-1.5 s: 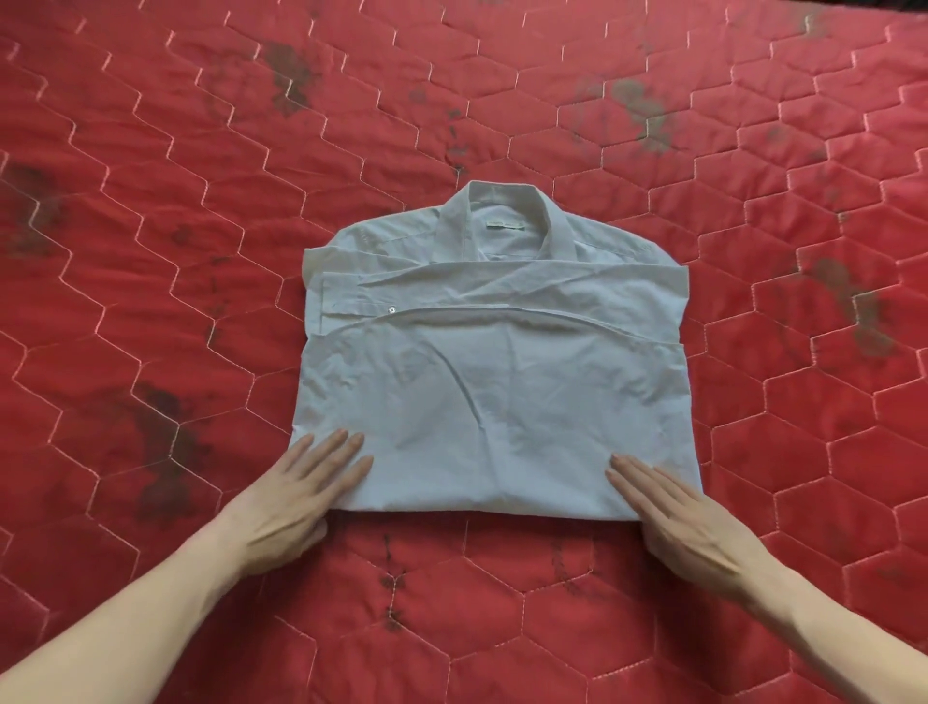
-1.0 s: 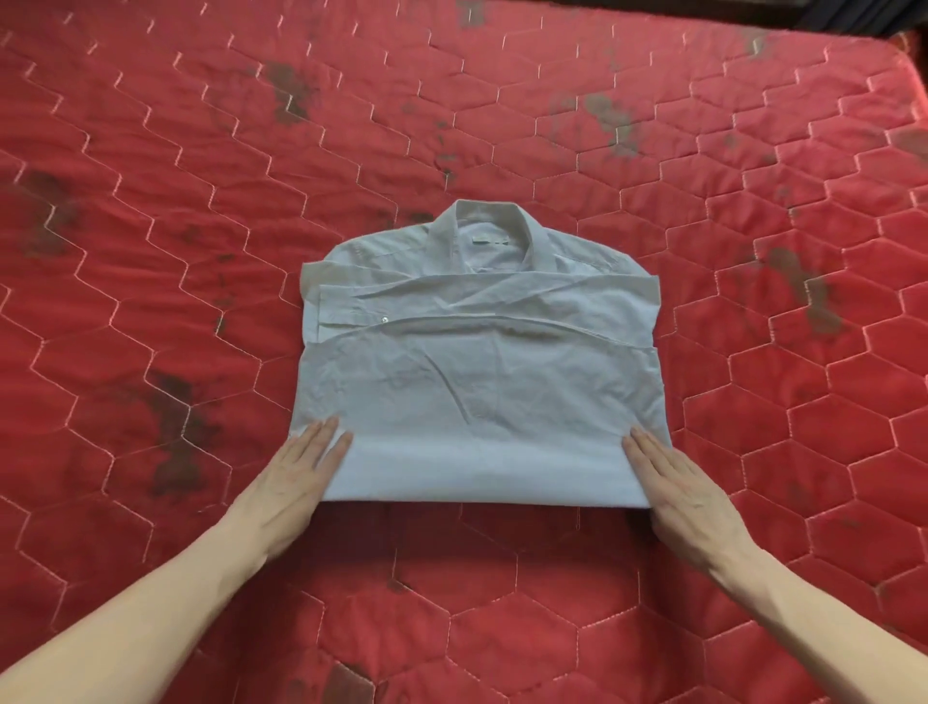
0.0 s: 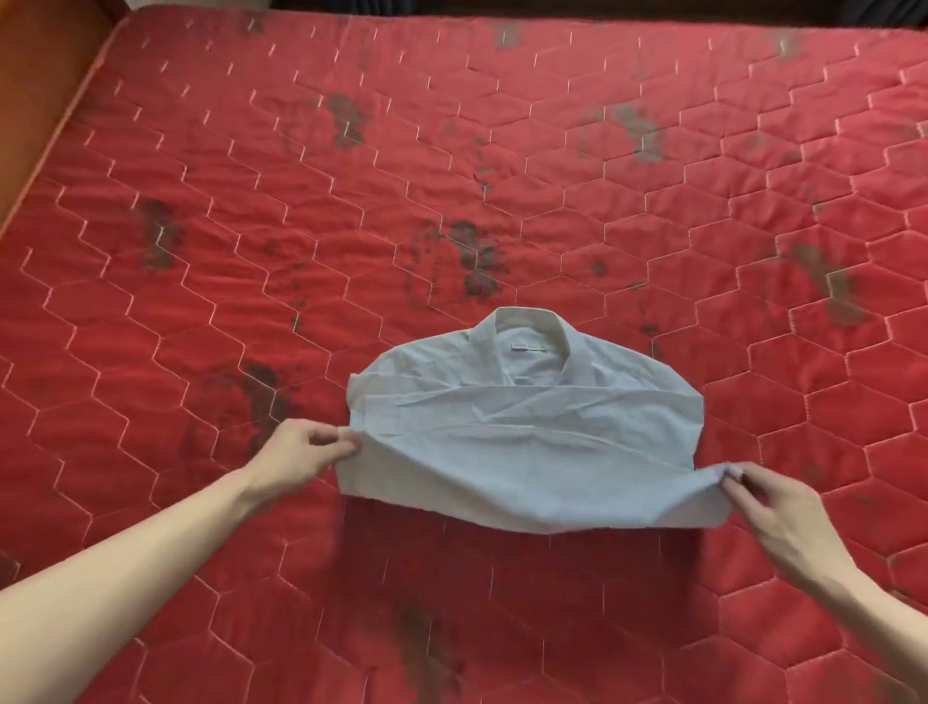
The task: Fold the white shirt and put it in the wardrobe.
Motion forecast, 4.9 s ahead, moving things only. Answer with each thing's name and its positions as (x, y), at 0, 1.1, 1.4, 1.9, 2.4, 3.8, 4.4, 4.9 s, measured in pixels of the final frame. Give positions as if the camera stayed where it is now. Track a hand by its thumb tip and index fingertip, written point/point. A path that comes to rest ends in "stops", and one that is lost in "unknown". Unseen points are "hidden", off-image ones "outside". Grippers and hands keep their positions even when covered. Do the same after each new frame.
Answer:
white shirt: (528, 428) (529, 376) (522, 371) (522, 371) (522, 371) (518, 378) (501, 371) (441, 363)
left hand: (357, 446)/(358, 456) (367, 310)/(364, 310) (512, 382)/(522, 356) (514, 357)/(497, 314) (476, 349)/(466, 313) (603, 455)/(605, 406) (611, 383)/(588, 350) (455, 357)/(447, 365)
right hand: (721, 480)/(714, 492) (680, 319)/(689, 325) (533, 357)/(519, 322) (525, 344)/(533, 307) (608, 346)/(622, 320) (658, 411)/(688, 416) (603, 388)/(597, 382) (407, 390)/(443, 354)

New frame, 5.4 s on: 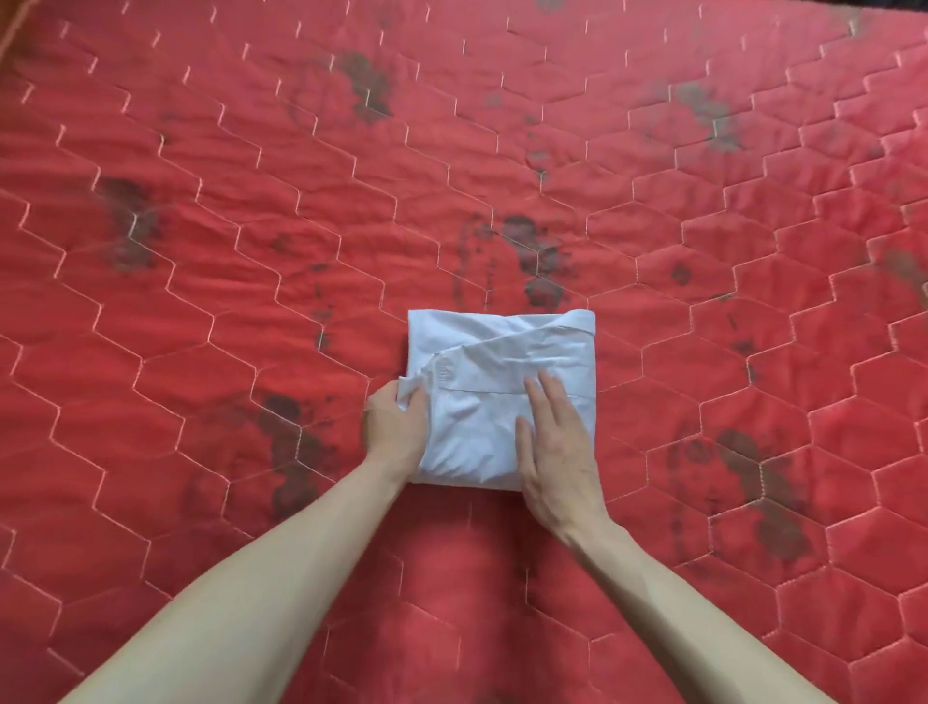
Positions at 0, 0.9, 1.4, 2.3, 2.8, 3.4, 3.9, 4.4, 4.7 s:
white shirt: (500, 398) (496, 400) (496, 400) (501, 408) (517, 447) hidden hidden hidden hidden
left hand: (416, 394)/(409, 410) (487, 391)/(477, 338) (471, 373)/(461, 330) (442, 381)/(392, 395) (454, 422)/(455, 436) unknown
right hand: (525, 419)/(532, 378) (515, 384)/(524, 340) (523, 372)/(543, 328) (548, 394)/(553, 397) (579, 437)/(568, 418) unknown

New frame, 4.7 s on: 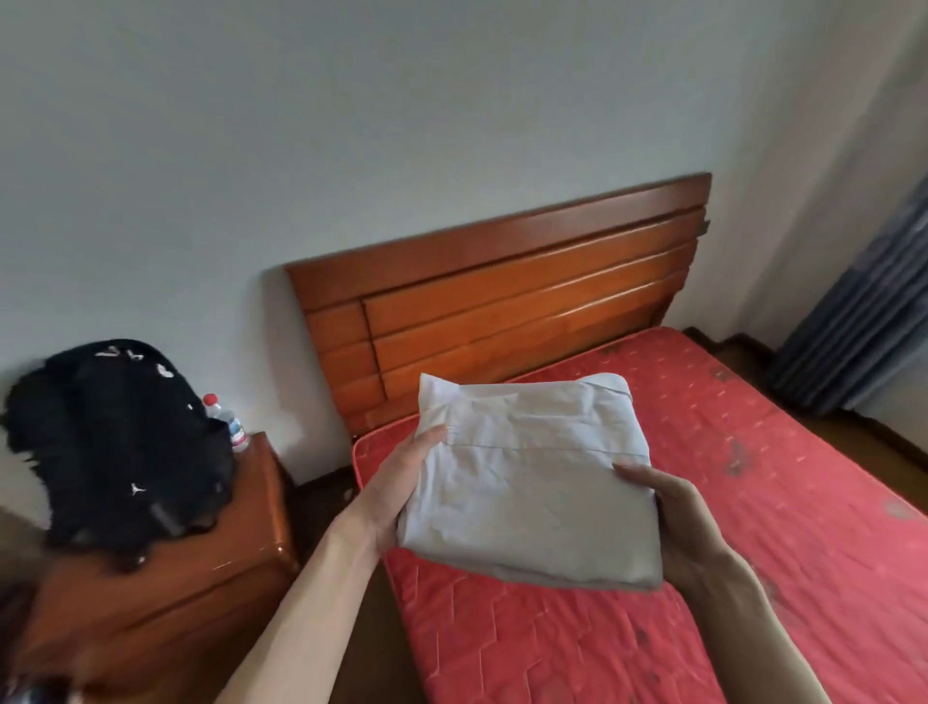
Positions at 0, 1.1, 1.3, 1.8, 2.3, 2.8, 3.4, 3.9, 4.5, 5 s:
white shirt: (531, 482) outside outside outside outside outside outside outside stops
left hand: (451, 423)/(477, 434) outside outside outside outside outside outside outside outside outside
right hand: (605, 478)/(577, 469) (10, 383)/(25, 389) outside outside outside outside outside outside outside outside

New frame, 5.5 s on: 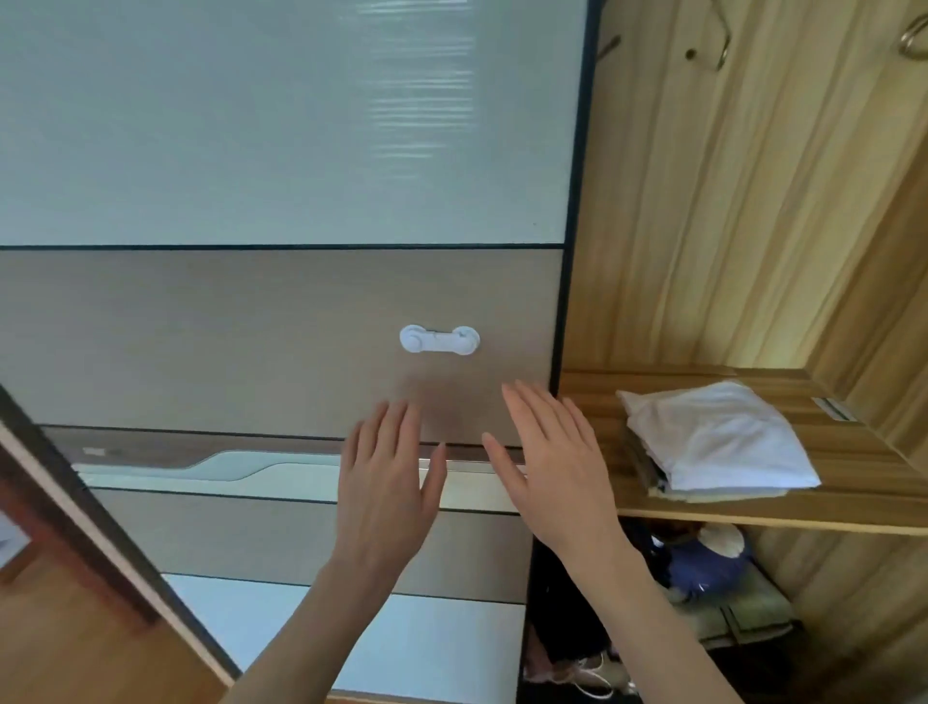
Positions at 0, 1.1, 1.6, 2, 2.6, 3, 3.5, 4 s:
sliding wardrobe door: (218, 348) (249, 338) (378, 344) (517, 349) (689, 359) (752, 357) (815, 359) (882, 360)
left hand: (434, 444)/(409, 413) (395, 363)/(368, 311) (506, 372)/(492, 319) (623, 380)/(614, 323) (697, 395)/(693, 340) (656, 404)/(645, 349) (716, 413)/(720, 356) (738, 412)/(749, 352)
right hand: (491, 433)/(512, 387) (422, 344)/(449, 290) (545, 350)/(581, 293) (671, 354)/(719, 296) (752, 375)/(795, 315) (764, 387)/(816, 326) (848, 387)/(903, 327) (927, 392)/outside

